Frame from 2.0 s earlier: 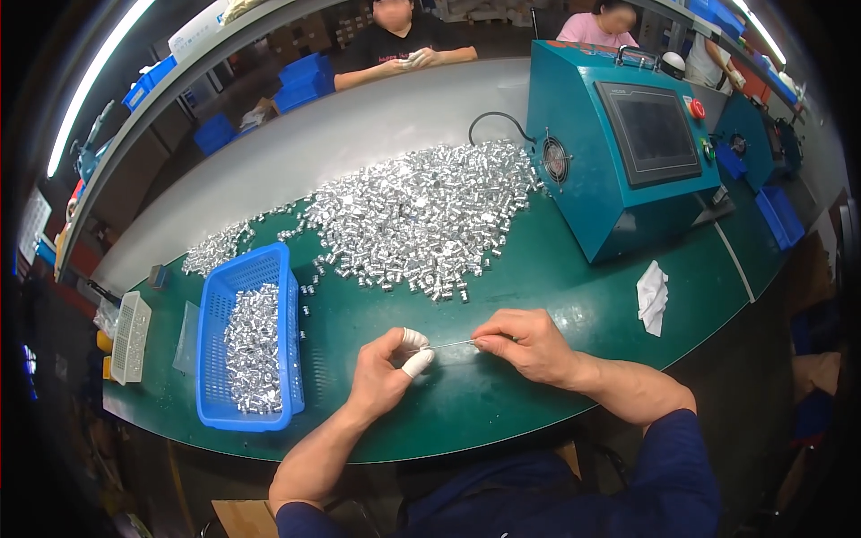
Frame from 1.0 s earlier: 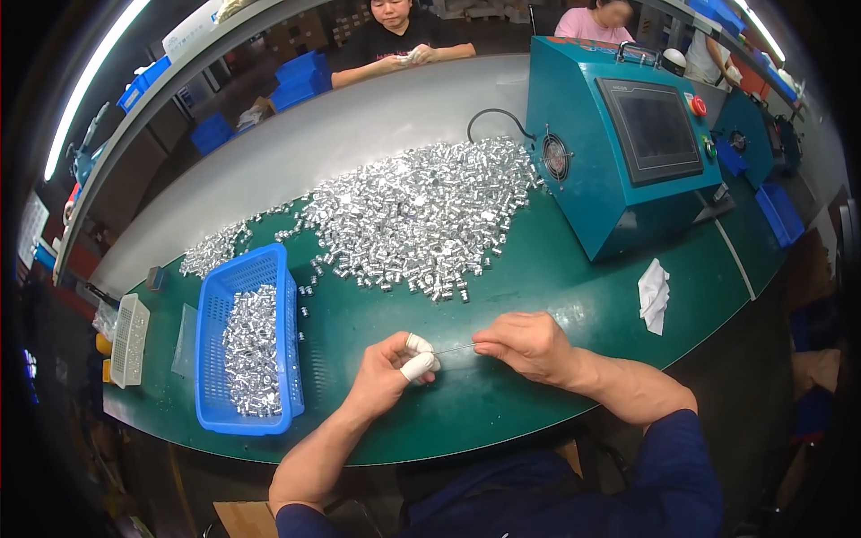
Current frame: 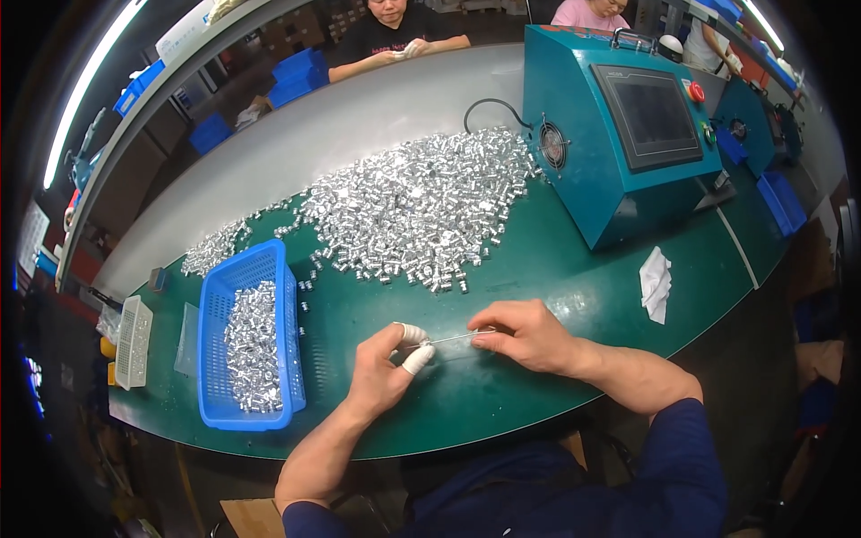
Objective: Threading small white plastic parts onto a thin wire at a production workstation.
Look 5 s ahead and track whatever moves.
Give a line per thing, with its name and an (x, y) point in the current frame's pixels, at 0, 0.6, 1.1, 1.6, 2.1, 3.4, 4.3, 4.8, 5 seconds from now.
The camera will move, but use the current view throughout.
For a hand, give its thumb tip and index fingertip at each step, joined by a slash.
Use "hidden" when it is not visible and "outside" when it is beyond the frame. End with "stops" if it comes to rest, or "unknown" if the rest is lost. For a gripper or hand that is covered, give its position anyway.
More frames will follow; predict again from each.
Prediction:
thin metal wire with looped end: (452, 338) (452, 340) (454, 340) (463, 312) hidden (466, 327) (466, 333) (462, 331) (457, 345)
small silver cylindrical part: (426, 343) (426, 342) (429, 343) (387, 308) (410, 327) (415, 336) (416, 336) (416, 337) (431, 346)
left hand: (432, 352)/(422, 346) (428, 349)/(420, 344) (428, 351)/(426, 342) (387, 317)/(380, 309) (404, 336)/(403, 324) (413, 344)/(411, 328) (414, 344)/(412, 330) (416, 346)/(412, 334) (427, 350)/(423, 341)
right hand: (480, 325)/(473, 326) (478, 342)/(474, 327) (476, 349)/(478, 340) (494, 307)/(492, 314) unknown

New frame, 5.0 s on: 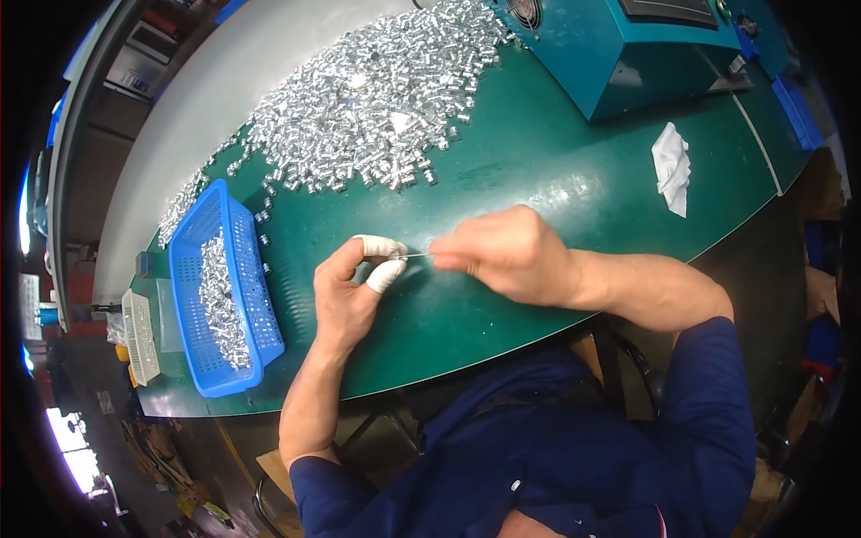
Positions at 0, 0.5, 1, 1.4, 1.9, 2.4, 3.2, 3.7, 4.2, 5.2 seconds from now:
thin metal wire with looped end: (421, 254) (423, 236) (421, 233) (415, 238) (415, 240) (417, 239) (405, 228) (416, 207) (413, 229) (417, 235)
small silver cylindrical part: (400, 257) (387, 242) (386, 244) (381, 245) (382, 250) (374, 248) (367, 238) (322, 225) (353, 243) (363, 234)
left hand: (395, 262)/(388, 252) (390, 249)/(386, 240) (389, 252)/(384, 244) (383, 253)/(375, 236) (383, 256)/(378, 240) (375, 260)/(372, 235) (371, 248)/(366, 229) (328, 233)/(319, 216) (369, 250)/(353, 230) (368, 247)/(362, 229)
right hand: (445, 255)/(442, 239) (441, 235)/(434, 217) (446, 233)/(444, 221) (443, 234)/(445, 245) (448, 218)/(431, 232) (449, 226)/(428, 227) (439, 222)/(439, 233) (467, 210)/(459, 201) (460, 232)/(458, 229) (460, 240)/(459, 235)

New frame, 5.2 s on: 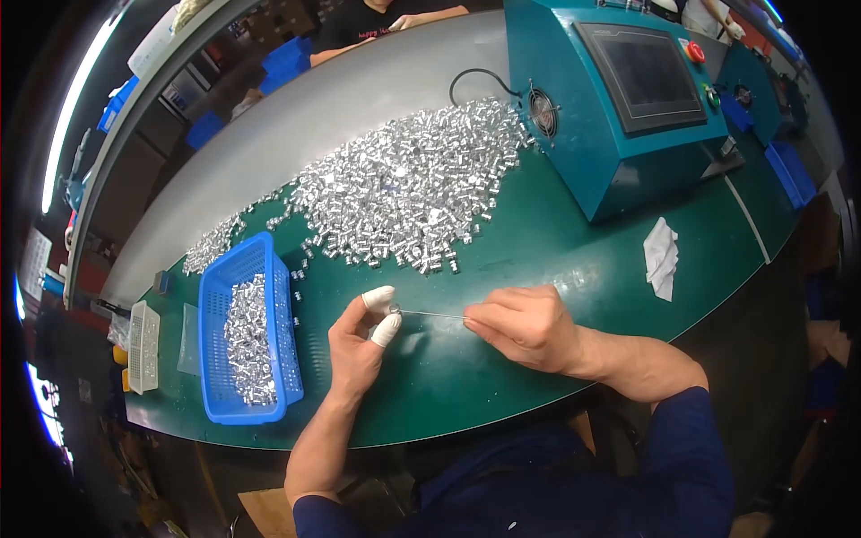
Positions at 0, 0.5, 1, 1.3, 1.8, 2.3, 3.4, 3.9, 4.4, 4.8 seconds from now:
thin metal wire with looped end: (444, 315) (445, 308) (446, 320) (446, 317) (455, 323) (445, 315) (452, 303) (444, 299) (439, 321) (459, 268)
small silver cylindrical part: (394, 308) (403, 317) (425, 330) (419, 323) (425, 330) (417, 324) (426, 314) (416, 309) (409, 319) (352, 347)
left hand: (397, 319)/(393, 303) (407, 329)/(402, 317) (425, 335)/(418, 327) (422, 333)/(417, 328) (425, 338)/(418, 331) (421, 332)/(414, 325) (430, 325)/(422, 318) (418, 318)/(409, 311) (410, 331)/(403, 327) (358, 357)/(352, 350)
right hand: (478, 322)/(478, 318) (474, 307)/(473, 311) (462, 314)/(463, 328) (467, 314)/(464, 302) (466, 307)/(484, 313) (465, 310)/(468, 310) (475, 297)/(466, 292) (468, 287)/(475, 304) (469, 307)/(482, 304) (494, 258)/(502, 261)

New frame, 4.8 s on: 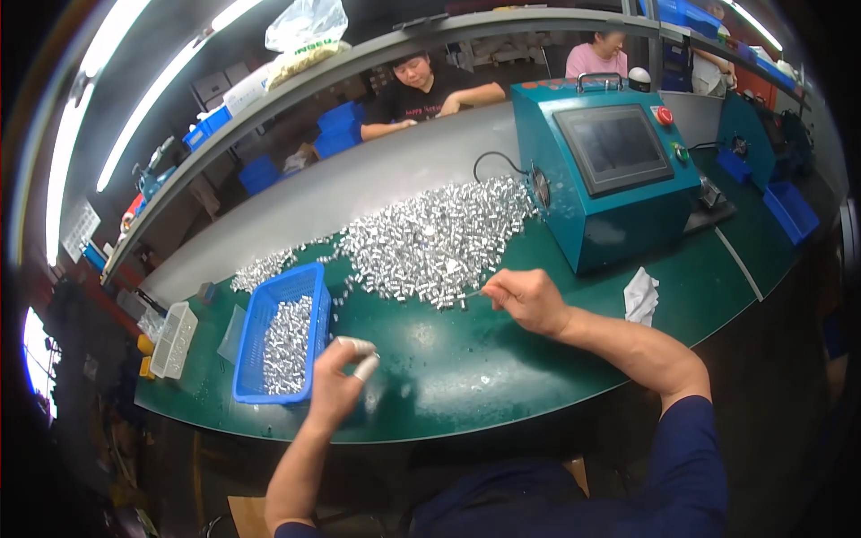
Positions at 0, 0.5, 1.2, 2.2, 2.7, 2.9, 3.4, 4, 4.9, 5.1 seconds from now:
thin metal wire with looped end: (461, 297) (468, 316) (477, 324) (474, 309) (475, 313) (475, 303) (473, 301) (473, 303) stops
small silver cylindrical part: (374, 354) (378, 380) (390, 345) hidden hidden hidden hidden hidden hidden hidden
small silver cylindrical part: hidden hidden hidden hidden hidden (434, 294) (427, 319) (432, 318) (435, 318) (440, 320)
left hand: (377, 363)/(374, 356) (378, 386)/(376, 375) (378, 343)/(392, 341) (307, 327)/(302, 311) (439, 294)/(442, 281) (429, 296)/(428, 291) (420, 313)/(428, 309) (426, 317)/(432, 309) (433, 322)/(434, 313) (437, 325)/(437, 315)
right hand: (487, 290)/(494, 295) (486, 304)/(488, 313) (488, 307)/(497, 310) (493, 305)/(497, 304) (492, 306)/(490, 307) (494, 301)/(489, 303) (497, 302)/(490, 295) (494, 306)/(490, 300) (493, 304)/(491, 307) (494, 302)/(492, 312)

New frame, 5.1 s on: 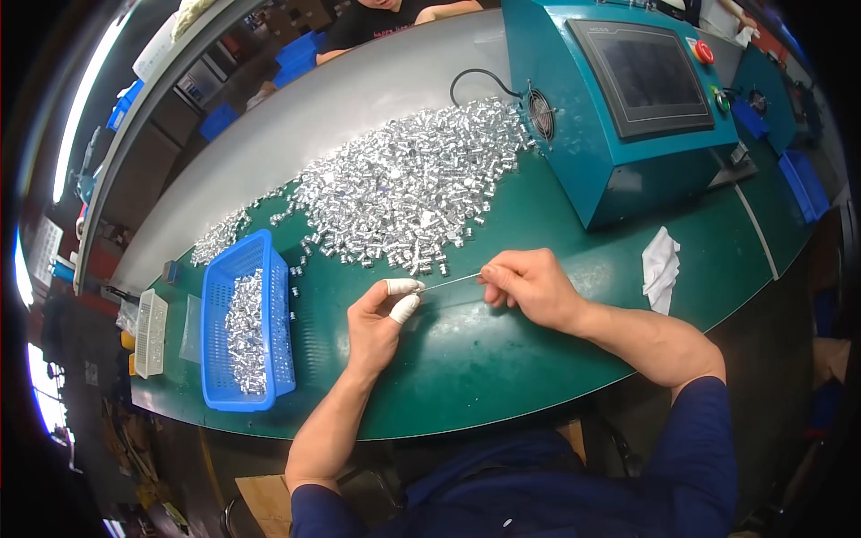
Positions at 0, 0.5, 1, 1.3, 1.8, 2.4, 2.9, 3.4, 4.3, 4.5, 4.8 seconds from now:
thin metal wire with looped end: (457, 280) (458, 282) (448, 298) (447, 291) (442, 299) (443, 304) (439, 301) (438, 290) (439, 291) (438, 283) (441, 297)
small silver cylindrical part: (418, 291) (424, 292) (423, 305) (416, 295) (422, 304) (421, 309) (423, 309) (407, 297) (412, 302) (406, 295) (411, 303)
left hand: (415, 298)/(414, 284) (415, 296)/(419, 286) (413, 310)/(419, 297) (408, 302)/(412, 291) (414, 310)/(418, 299) (415, 315)/(416, 304) (416, 315)/(419, 305) (403, 299)/(408, 294) (406, 308)/(409, 297) stops
right hand: (486, 272)/(483, 282) (487, 274)/(483, 283) (475, 294)/(477, 288) (471, 281)/(467, 299) (465, 304)/(461, 294) (464, 295)/(462, 312) (457, 302)/(456, 306) (462, 292)/(457, 276) (462, 294)/(462, 289) (461, 287)/(460, 288) (464, 299)/(463, 297)

